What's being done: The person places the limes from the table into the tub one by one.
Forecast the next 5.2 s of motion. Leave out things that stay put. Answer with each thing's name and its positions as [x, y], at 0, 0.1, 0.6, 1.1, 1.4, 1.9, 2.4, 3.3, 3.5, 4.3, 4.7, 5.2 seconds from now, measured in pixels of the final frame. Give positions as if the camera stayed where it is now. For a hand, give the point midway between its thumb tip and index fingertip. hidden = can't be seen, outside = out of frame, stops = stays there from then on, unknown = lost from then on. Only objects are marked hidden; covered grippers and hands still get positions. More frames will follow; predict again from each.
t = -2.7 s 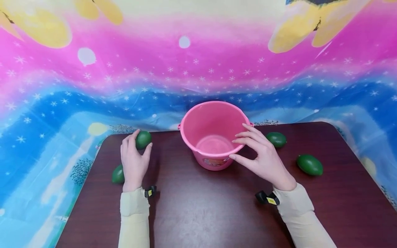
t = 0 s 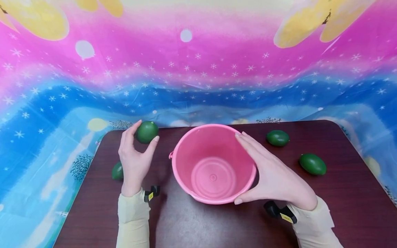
green lime: [146, 132] [148, 132] [151, 133] [151, 133] [151, 134] [155, 135] [159, 137] [167, 142] [169, 143] [176, 146] [181, 149] [184, 152]
left hand: [151, 129] [152, 130] [154, 131] [155, 131] [155, 131] [159, 132] [163, 136] [171, 140] [172, 141] [180, 146] [185, 148] [189, 151]

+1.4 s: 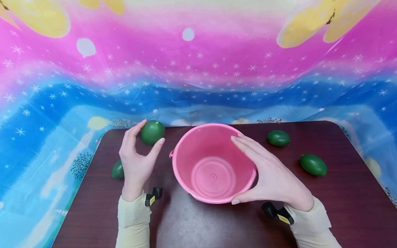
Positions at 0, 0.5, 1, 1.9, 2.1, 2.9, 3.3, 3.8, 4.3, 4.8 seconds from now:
green lime: [153, 133] [156, 134] [161, 136] [169, 141] [171, 142] [177, 145] [182, 148] [185, 151] [187, 153] [190, 155]
left hand: [156, 131] [160, 131] [164, 135] [172, 140] [174, 141] [181, 145] [186, 148] [190, 151] [192, 153] [194, 156]

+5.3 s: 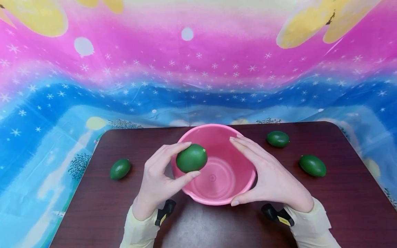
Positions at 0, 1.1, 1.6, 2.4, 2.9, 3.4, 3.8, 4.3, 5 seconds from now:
green lime: [192, 158] [198, 164] [203, 168] [201, 165] stops
left hand: [197, 159] [205, 166] [210, 169] [210, 171] [206, 166] [189, 153] [154, 139] [135, 134] [121, 133]

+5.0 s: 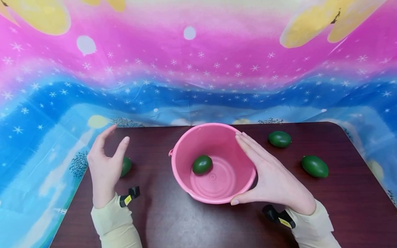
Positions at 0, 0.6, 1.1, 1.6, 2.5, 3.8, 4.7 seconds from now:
green lime: [125, 167] [125, 167] [125, 167] [123, 165] [121, 156] [123, 144] [130, 138]
left hand: [123, 132] [118, 140] [124, 159] [128, 164] [127, 153] [129, 138] [137, 132]

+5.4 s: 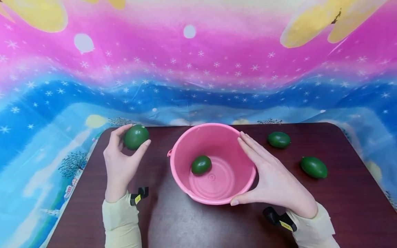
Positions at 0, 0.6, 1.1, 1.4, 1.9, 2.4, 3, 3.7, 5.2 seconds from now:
green lime: [136, 137] [143, 136] [158, 138] [163, 139] [166, 143] [170, 144] [173, 146] [178, 148] [195, 159]
left hand: [142, 134] [150, 133] [166, 136] [171, 137] [174, 140] [179, 144] [182, 145] [186, 147] [204, 162]

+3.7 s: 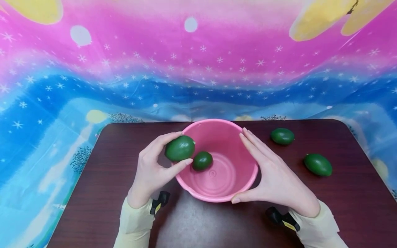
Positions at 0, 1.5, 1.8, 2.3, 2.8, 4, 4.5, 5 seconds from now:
green lime: [180, 149] [198, 160] [199, 162] [199, 164] [201, 167] [206, 172] stops
left hand: [188, 148] [207, 163] [209, 165] [209, 166] [211, 170] [217, 177] stops

